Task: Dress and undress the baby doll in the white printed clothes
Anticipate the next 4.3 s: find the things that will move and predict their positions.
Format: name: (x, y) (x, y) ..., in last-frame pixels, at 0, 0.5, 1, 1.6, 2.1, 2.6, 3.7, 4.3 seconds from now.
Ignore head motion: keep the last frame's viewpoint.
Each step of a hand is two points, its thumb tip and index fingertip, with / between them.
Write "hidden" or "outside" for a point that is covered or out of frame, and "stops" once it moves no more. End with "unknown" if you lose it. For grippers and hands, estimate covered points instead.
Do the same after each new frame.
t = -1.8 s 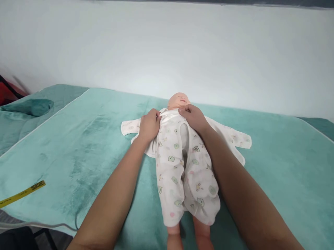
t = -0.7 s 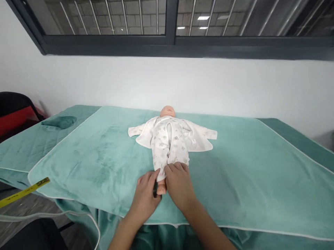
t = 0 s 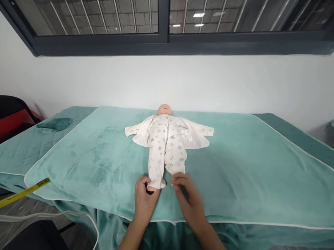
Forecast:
left hand: (155, 185)/(151, 181) (175, 184)/(177, 176) (178, 185)/(174, 167) (173, 185)/(179, 175) (178, 176)/(181, 176) (174, 171)/(177, 177) (170, 183)/(179, 168) (169, 187)/(174, 176)
right hand: (177, 188)/(174, 187) (182, 172)/(181, 168) (187, 172)/(186, 173) (185, 177)/(183, 178) (188, 177)/(186, 173) (186, 176)/(187, 177) (189, 181)/(189, 181) (179, 191)/(179, 184)

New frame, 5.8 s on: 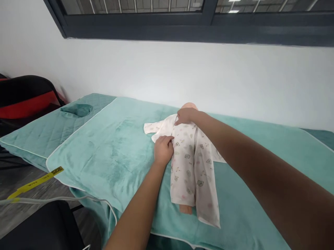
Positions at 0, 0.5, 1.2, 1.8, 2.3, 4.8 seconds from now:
white printed baby shirt: (167, 129) (166, 129) (166, 129) (171, 130) (175, 131) (225, 141)
left hand: (168, 144)/(174, 139) (170, 144)/(174, 146) (171, 139)/(170, 146) (161, 131)/(160, 138) (160, 131)/(160, 137) unknown
right hand: (175, 125)/(180, 121) (176, 120)/(179, 119) (177, 116)/(181, 116) (169, 159)/(171, 160) (182, 206)/(184, 203) (201, 164)/(198, 167)

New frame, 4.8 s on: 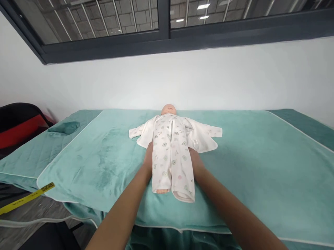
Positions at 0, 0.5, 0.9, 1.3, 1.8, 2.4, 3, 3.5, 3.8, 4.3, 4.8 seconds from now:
white printed baby pants: (172, 154) (169, 157) (164, 164) stops
white printed baby shirt: (192, 132) (192, 133) (192, 135) (191, 136) (191, 136) (165, 128) (154, 133) (154, 134) (155, 135) (162, 134) (164, 136)
right hand: (180, 156)/(178, 159) (181, 155)/(176, 154) (186, 163)/(179, 164) (201, 156)/(199, 150) (200, 131)/(200, 134) (169, 132)/(169, 135) (157, 126)/(161, 123) (158, 121)/(161, 121) (158, 120)/(161, 121) (158, 120)/(160, 121) (153, 127)/(153, 121)

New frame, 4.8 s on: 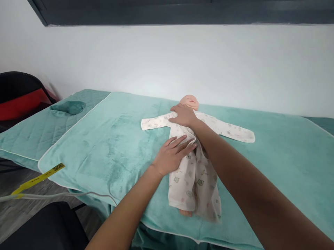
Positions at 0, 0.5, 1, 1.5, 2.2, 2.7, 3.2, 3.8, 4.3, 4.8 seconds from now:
white printed baby shirt: (185, 132) (188, 136) (190, 134) (193, 134) (194, 135) (194, 131) stops
left hand: (182, 154)/(195, 145) (183, 152)/(189, 141) (182, 152)/(189, 145) (180, 151)/(185, 145) (184, 153)/(184, 146) (183, 153)/(185, 146) (173, 131)/(176, 130) (191, 106)/(191, 110) (192, 108)/(192, 107) (192, 107)/(192, 107)
right hand: (171, 119)/(171, 112) (173, 117)/(177, 113) (186, 111)/(187, 112) (196, 114)/(197, 115) (194, 117)/(199, 120) (199, 106)/(199, 110) (197, 109)/(195, 111) stops

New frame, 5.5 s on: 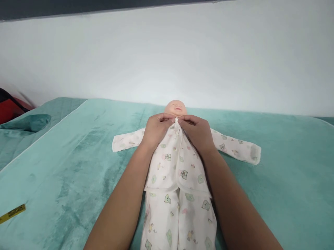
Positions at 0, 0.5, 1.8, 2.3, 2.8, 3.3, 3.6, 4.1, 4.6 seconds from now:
left hand: (176, 120)/(177, 119) (176, 119)/(176, 119) (175, 122)/(175, 117) (174, 122)/(178, 119) (177, 120)/(177, 122) (173, 119)/(173, 120) (169, 127)/(171, 129) (176, 131)/(177, 132) (177, 133)/(177, 133)
right hand: (180, 122)/(177, 122) (178, 124)/(175, 125) (178, 126)/(181, 121) (179, 125)/(181, 122) (179, 123)/(180, 122) (183, 121)/(184, 120) (172, 135)/(182, 138) (180, 129)/(183, 136) (180, 129)/(182, 136)

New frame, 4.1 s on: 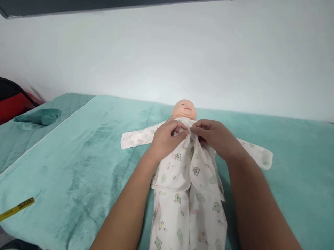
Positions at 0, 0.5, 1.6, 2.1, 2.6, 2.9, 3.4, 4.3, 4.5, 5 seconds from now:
right hand: (191, 129)/(194, 136) (191, 129)/(193, 136) (191, 129)/(192, 135) (190, 131)/(193, 136) (190, 129)/(194, 137) (190, 132)/(191, 135) (190, 136)/(190, 133) (191, 135)/(188, 130) (192, 136)/(188, 130) (191, 136)/(186, 126)

